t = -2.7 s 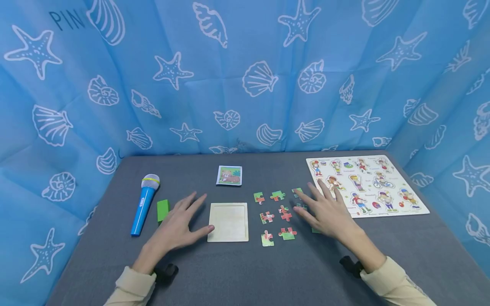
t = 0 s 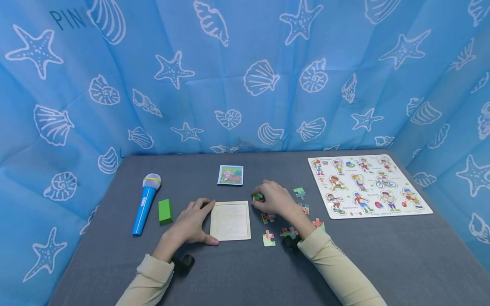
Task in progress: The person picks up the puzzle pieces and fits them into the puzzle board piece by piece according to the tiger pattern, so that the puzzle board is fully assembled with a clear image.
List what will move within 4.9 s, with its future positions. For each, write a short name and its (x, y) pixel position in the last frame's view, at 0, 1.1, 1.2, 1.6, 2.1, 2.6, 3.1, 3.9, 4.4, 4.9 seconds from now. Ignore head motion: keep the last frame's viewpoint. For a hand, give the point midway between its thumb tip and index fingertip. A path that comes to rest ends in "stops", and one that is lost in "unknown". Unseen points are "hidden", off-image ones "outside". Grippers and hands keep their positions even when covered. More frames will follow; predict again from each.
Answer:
green and orange corner puzzle piece: (258, 196) (226, 209) (224, 209) (225, 213) (220, 209) stops
right hand: (256, 200) (223, 212) (222, 212) (228, 215) (223, 210) (223, 210) (240, 200) (276, 195) (278, 196) (281, 196)

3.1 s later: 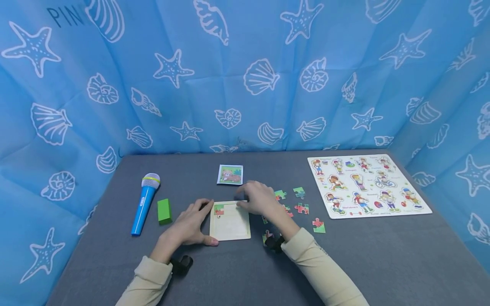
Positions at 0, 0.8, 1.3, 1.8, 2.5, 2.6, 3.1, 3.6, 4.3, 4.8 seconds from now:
green edge puzzle piece with orange patch: (279, 195) (277, 194) (278, 194) (278, 194) (279, 195) (279, 195) (279, 195) (277, 194) (266, 195) (251, 199)
right hand: (240, 200) (276, 195) (277, 196) (281, 196) (281, 197) (281, 197) (279, 196) (276, 194) (263, 195) (248, 201)

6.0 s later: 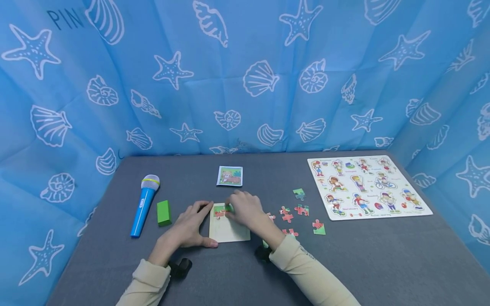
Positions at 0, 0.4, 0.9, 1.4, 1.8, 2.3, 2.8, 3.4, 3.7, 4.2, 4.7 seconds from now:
right hand: (229, 211) (228, 213) (228, 214) (228, 210) (234, 205) (259, 198) (289, 192) (298, 196) stops

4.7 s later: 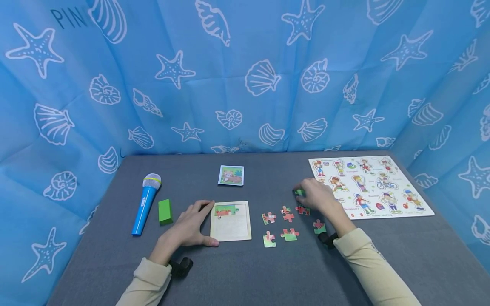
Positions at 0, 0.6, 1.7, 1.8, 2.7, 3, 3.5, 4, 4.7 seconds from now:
green and blue corner puzzle piece: (299, 193) (298, 192) (276, 196) (273, 196) (243, 204) (240, 207) stops
right hand: (301, 195) (298, 192) (275, 197) (273, 198) (242, 207) (239, 209) (241, 212) (241, 215) (249, 209)

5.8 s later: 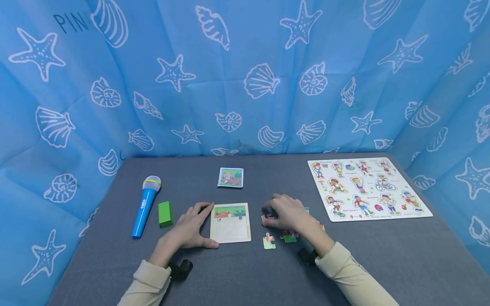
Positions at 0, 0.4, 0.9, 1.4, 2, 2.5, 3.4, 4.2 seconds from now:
orange and white edge puzzle piece: (267, 218) (268, 218) (268, 216) (267, 215) (267, 215) (264, 215) (250, 220) (227, 227)
right hand: (267, 217) (266, 220) (266, 222) (265, 219) (265, 219) (262, 218) (248, 224) (226, 231)

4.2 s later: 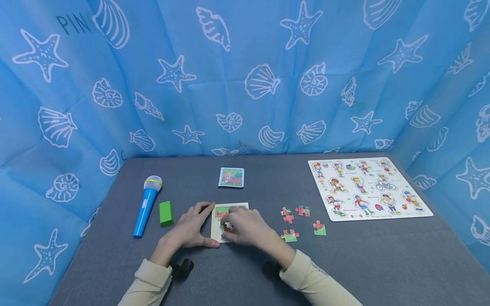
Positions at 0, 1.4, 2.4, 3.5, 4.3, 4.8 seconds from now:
right hand: (226, 231) (223, 225) (226, 213) (224, 226) stops

